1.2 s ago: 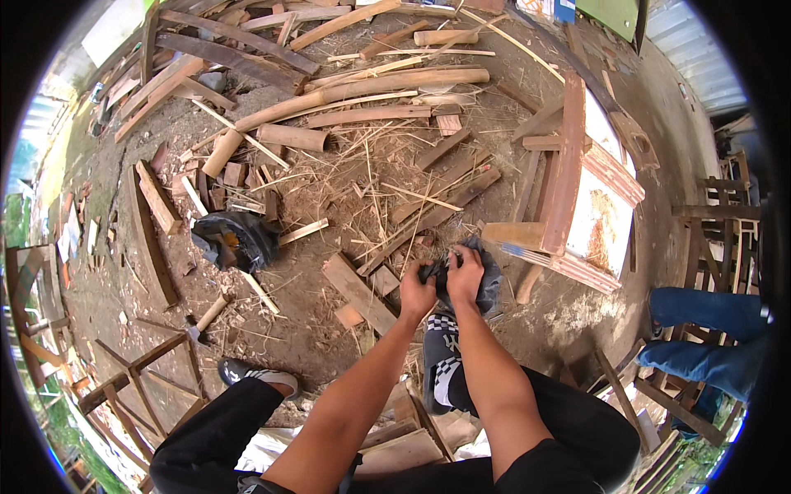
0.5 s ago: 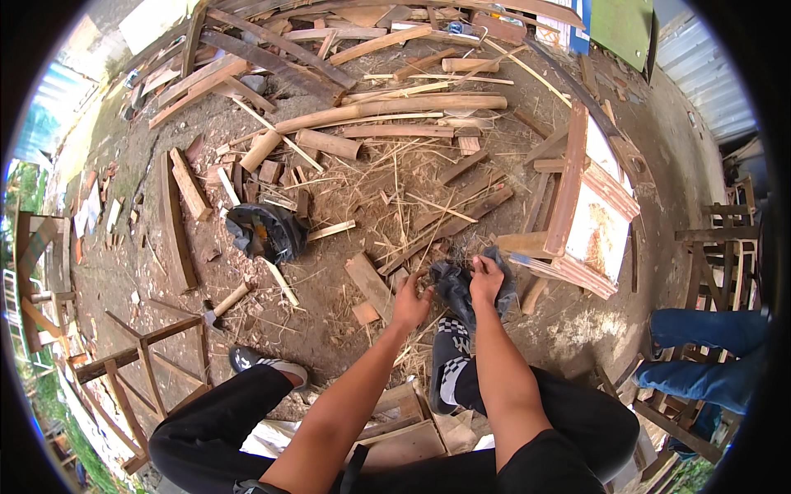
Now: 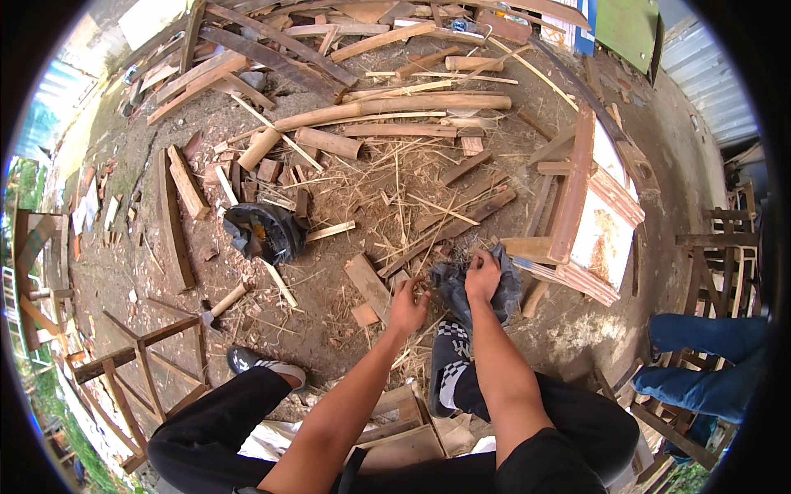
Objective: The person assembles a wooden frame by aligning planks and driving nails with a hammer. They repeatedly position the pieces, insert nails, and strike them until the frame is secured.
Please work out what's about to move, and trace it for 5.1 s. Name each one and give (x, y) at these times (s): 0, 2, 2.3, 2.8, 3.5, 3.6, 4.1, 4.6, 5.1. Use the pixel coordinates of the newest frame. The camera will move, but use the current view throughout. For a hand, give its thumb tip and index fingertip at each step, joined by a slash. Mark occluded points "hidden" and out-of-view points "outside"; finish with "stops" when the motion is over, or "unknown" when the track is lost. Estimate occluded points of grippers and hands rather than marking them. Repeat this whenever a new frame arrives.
small metal nail: hidden hidden (146, 454) (150, 443) (154, 433) (163, 424) (168, 414) stops
left hand: (427, 292)/(421, 277) (181, 413)/(170, 393) (151, 459)/(146, 452) unknown
right hand: (477, 256)/(478, 252) (153, 416)/(148, 409) (145, 456)/(141, 449) outside/(111, 488) (215, 274)/(221, 269) (240, 265)/(243, 256) (256, 275)/(250, 262) stops

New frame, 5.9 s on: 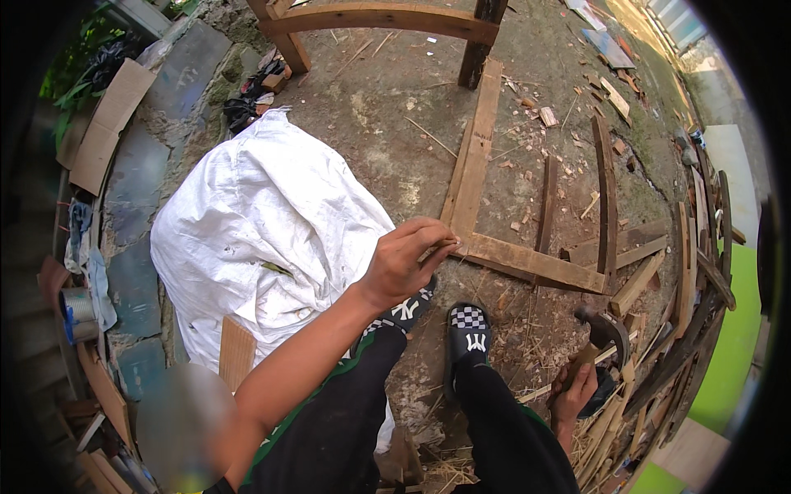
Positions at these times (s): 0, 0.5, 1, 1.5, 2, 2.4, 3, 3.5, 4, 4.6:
claw hammer with wooden handle: (591, 348) (519, 284) (499, 277) (518, 281) (507, 281) (523, 284) (546, 288) (548, 285) (552, 289) (534, 284)
left hand: (451, 246)/(451, 233) (451, 249)/(447, 239) (453, 252)/(445, 238) (450, 251)/(444, 236) (450, 250)/(450, 229) (454, 251)/(458, 236) (461, 248)/(462, 241) (454, 251)/(453, 238) (459, 246)/(458, 239) (458, 261)/(467, 226)
right hand: (589, 361)/(571, 357) (530, 320)/(524, 285) (525, 317)/(513, 281) (529, 315)/(520, 278) (529, 331)/(507, 282) (527, 309)/(523, 291) (540, 317)/(548, 281) (541, 312)/(549, 278) (534, 318)/(540, 286) (535, 322)/(533, 290)

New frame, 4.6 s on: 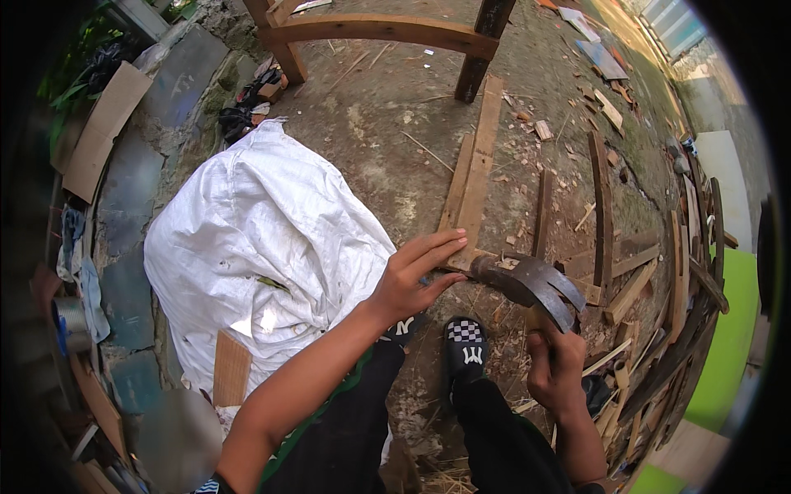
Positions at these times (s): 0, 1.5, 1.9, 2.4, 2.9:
claw hammer with wooden handle: (538, 305) (529, 295) (532, 292) (529, 300) (510, 294)
left hand: (455, 277)/(466, 243) (455, 258)/(462, 250) (457, 272)/(461, 241) (451, 271)/(455, 242) (446, 267)/(449, 244)
right hand: (534, 336)/(531, 306) (530, 318)/(535, 282) (533, 316)/(537, 280) (526, 329)/(521, 312) (522, 329)/(510, 294)

